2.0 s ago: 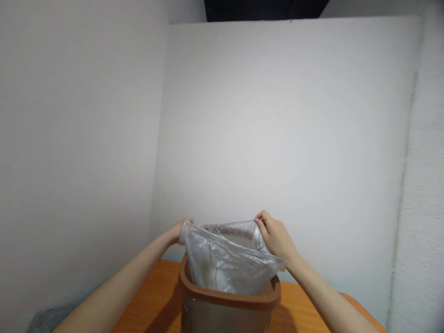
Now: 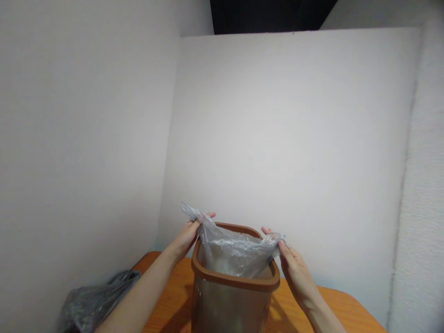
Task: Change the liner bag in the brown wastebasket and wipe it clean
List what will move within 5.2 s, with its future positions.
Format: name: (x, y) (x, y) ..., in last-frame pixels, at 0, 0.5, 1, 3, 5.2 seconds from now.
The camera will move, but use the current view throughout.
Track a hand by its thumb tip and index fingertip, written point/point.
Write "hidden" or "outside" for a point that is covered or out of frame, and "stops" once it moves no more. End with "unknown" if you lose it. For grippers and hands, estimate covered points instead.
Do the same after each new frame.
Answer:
clear liner bag filled with trash: (234, 252) (237, 249) (236, 263) (228, 256) (365, 254)
left hand: (206, 216)/(213, 216) (218, 198)/(214, 212) (245, 233)/(243, 240) (236, 211)/(236, 215) (212, 235)/(213, 236)
right hand: (279, 240)/(266, 233) (263, 206)/(268, 223) (232, 228)/(232, 234) (241, 228)/(233, 232) (350, 181)/(349, 182)

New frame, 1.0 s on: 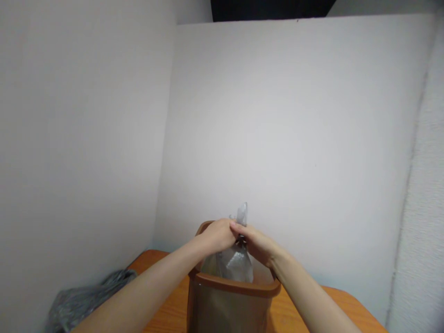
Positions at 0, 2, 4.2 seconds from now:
clear liner bag filled with trash: (234, 263) (226, 256) (372, 254)
left hand: (244, 232)/(242, 239) (234, 209)/(235, 213) (210, 234)/(210, 235)
right hand: (231, 227)/(230, 234) (240, 227)/(231, 231) (358, 177)/(356, 178)

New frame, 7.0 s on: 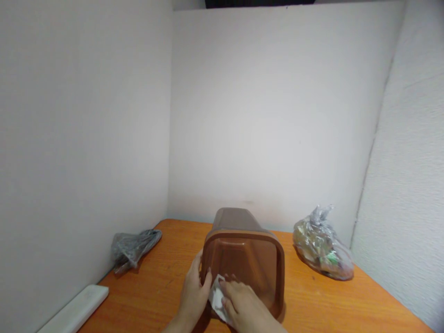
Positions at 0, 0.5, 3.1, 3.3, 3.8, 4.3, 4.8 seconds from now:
brown wastebasket: (243, 264) (243, 258) (254, 256) (253, 252) (255, 258) (251, 254) (253, 251)
white wipe: (221, 298) (225, 254) (250, 294) (246, 299) (227, 305) (229, 275) (239, 243)
left hand: (209, 269)/(207, 251) (209, 279)/(215, 267) (219, 267)/(221, 235) (218, 245)/(233, 216) (239, 236)/(240, 220) (224, 261)/(225, 248) (219, 266)/(221, 243)
right hand: (227, 303)/(217, 282) (218, 270)/(217, 260) (249, 320)/(244, 284) (256, 314)/(241, 289) (230, 323)/(222, 295) (228, 285)/(222, 268) (234, 264)/(233, 254)

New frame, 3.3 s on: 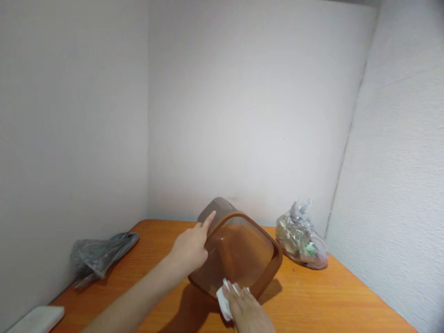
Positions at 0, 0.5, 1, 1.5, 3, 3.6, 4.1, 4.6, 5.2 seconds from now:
brown wastebasket: (234, 252) (236, 258) (233, 252) (236, 249) (231, 253) (233, 252) (229, 257) stops
white wipe: (227, 300) (207, 308) (210, 276) (222, 242) (206, 288) (227, 255) (238, 252) (233, 231) (262, 277)
left hand: (198, 246)/(215, 214) (220, 236)/(222, 218) (204, 262)/(206, 247) (199, 268)/(203, 243) (207, 241)/(221, 225) (208, 240)/(225, 226) (212, 240)/(225, 225) (208, 242)/(225, 225) (206, 242)/(216, 224)
right hand: (237, 313)/(222, 289) (210, 327)/(202, 298) (209, 286)/(204, 268) (216, 263)/(216, 253) (207, 302)/(202, 281) (221, 263)/(221, 253) (248, 271)/(238, 247) (240, 232)/(232, 223) (262, 267)/(259, 274)

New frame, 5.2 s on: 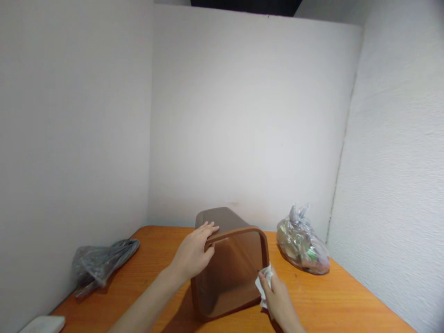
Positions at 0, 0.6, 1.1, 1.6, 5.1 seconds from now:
brown wastebasket: (230, 264) (227, 268) (224, 239) (223, 215) (227, 193)
white wipe: (264, 284) (235, 226) (257, 229) hidden hidden
left hand: (208, 248)/(218, 230) (218, 238)/(222, 219) (204, 207)/(199, 214) (197, 199)/(192, 208) unknown
right hand: (263, 273)/(261, 280) (249, 226)/(243, 227) (257, 230)/(256, 231) unknown

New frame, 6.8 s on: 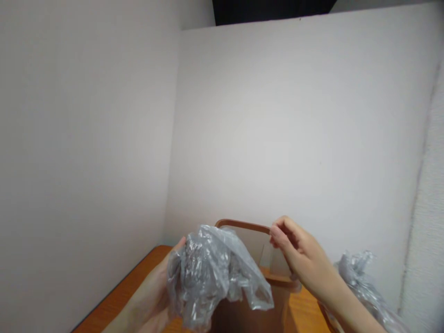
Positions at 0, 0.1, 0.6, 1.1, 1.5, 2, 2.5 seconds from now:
empty gray plastic liner bag: (212, 273) (217, 271) (236, 268) (245, 268) (269, 270) (256, 272) (250, 281)
left hand: (191, 240)/(210, 256) (196, 240)/(214, 255) (180, 240)/(183, 226) (220, 252)/(214, 276) (220, 241)/(220, 258) (186, 261)/(189, 254) (185, 273)/(181, 259)
right hand: (272, 229)/(271, 241) (269, 243)/(271, 247) (300, 208)/(298, 218) (310, 251)/(316, 264) (306, 243)/(301, 248) (339, 285)/(329, 271) (329, 303)/(339, 283)

